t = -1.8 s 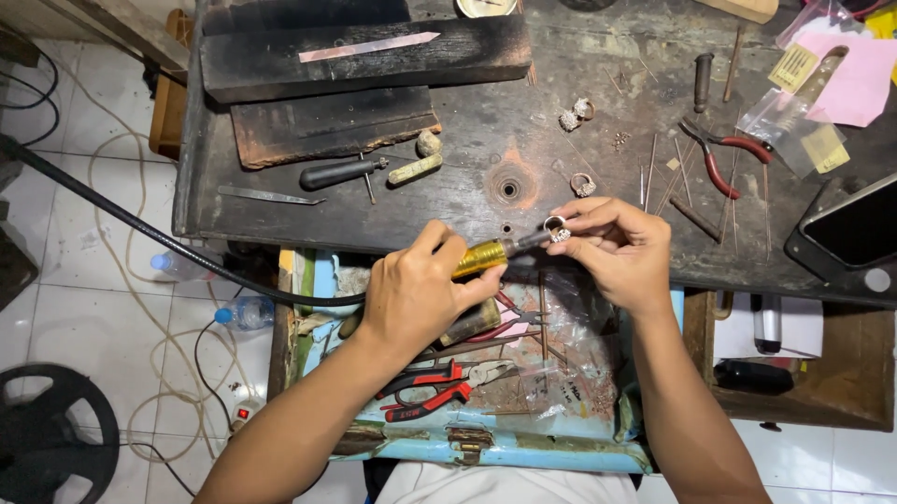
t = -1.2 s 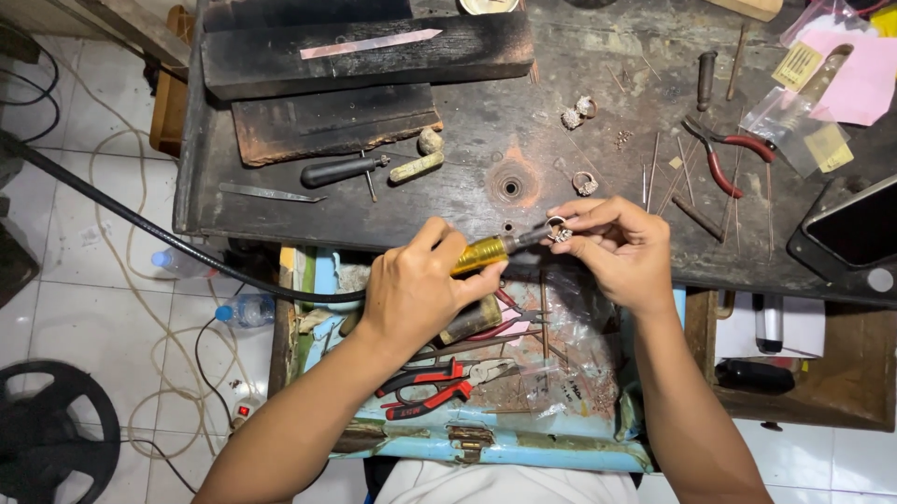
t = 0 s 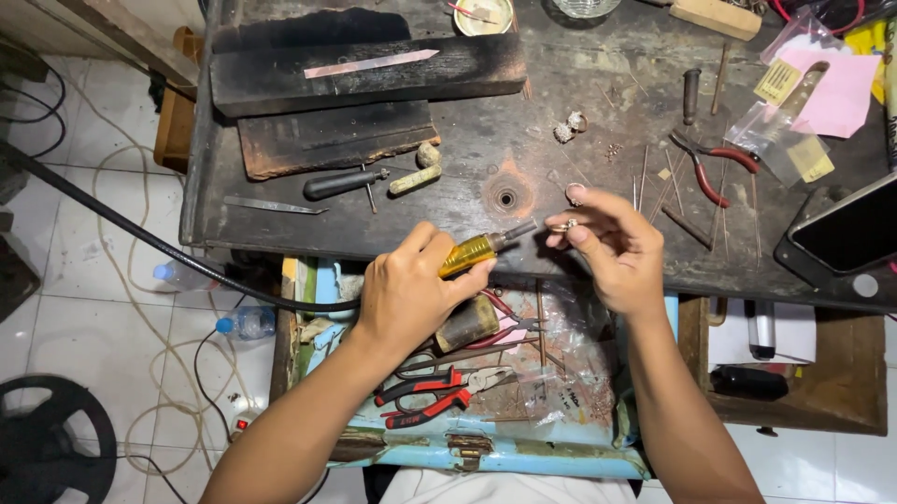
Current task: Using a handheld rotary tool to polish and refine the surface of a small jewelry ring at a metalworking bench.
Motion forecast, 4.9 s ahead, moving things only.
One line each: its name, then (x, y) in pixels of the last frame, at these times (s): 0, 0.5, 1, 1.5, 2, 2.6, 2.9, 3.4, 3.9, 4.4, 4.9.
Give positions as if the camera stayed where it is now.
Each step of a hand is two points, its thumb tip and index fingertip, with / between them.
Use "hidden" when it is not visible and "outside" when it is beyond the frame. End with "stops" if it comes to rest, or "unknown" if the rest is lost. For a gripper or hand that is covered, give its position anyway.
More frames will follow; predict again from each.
silver ring with ornate head: (563, 227) (559, 227) (556, 236) (553, 236) (554, 237) (553, 238) (554, 241) (552, 240) (552, 241) (551, 239) (557, 230)
left hand: (490, 265)/(446, 267) (492, 265)/(448, 267) (501, 271)/(457, 270) (502, 272)/(458, 271) (502, 274)/(457, 273) (499, 273)/(454, 271) (500, 275)/(454, 273) (493, 269)/(450, 268) (502, 273)/(460, 269) (502, 276)/(460, 270) (493, 271)/(468, 257)
right hand: (571, 227)/(571, 201) (558, 235)/(563, 210) (549, 244)/(564, 234) (548, 241)/(565, 246) (547, 241)/(565, 247) (545, 244)/(562, 250) (547, 245)/(556, 241) (550, 247)/(558, 236) (543, 252)/(559, 246) (546, 248)/(560, 243) (552, 243)/(562, 224)

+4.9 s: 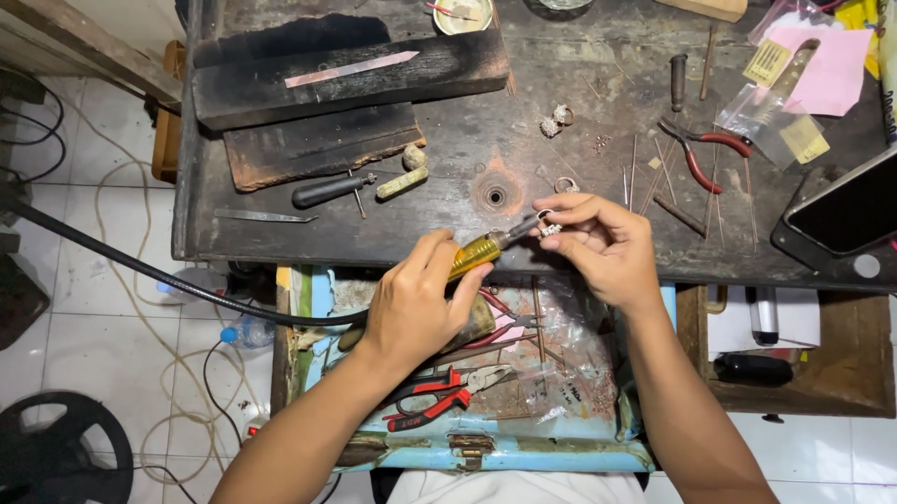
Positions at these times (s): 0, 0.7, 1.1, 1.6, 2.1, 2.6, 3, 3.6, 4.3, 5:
left hand: (485, 270)/(460, 257) (488, 269)/(462, 256) (488, 271)/(462, 260) (486, 272)/(460, 263) (486, 271)/(459, 266) (486, 268)/(456, 265) (487, 273)/(455, 270) (486, 274)/(452, 273) stops
right hand: (543, 239)/(553, 219) (544, 234)/(559, 227) (548, 234)/(560, 229) (552, 231)/(557, 225) (555, 230)/(552, 218) (559, 230)/(555, 215) (556, 232)/(551, 216) (546, 238)/(557, 228) stops

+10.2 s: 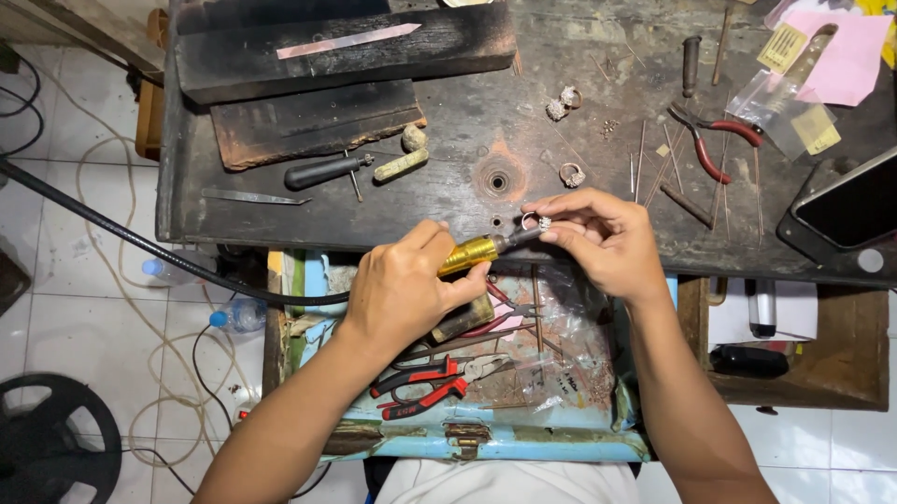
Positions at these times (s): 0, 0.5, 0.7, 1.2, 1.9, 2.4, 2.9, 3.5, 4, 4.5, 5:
right hand: (542, 232)/(544, 210) (545, 232)/(556, 213) (546, 233)/(556, 213) (542, 235)/(554, 215) (542, 233)/(556, 216) (542, 233)/(556, 218) (544, 236)/(560, 220) (543, 235)/(558, 219) (546, 231)/(559, 217) (546, 232)/(556, 204) (547, 226)/(554, 207)

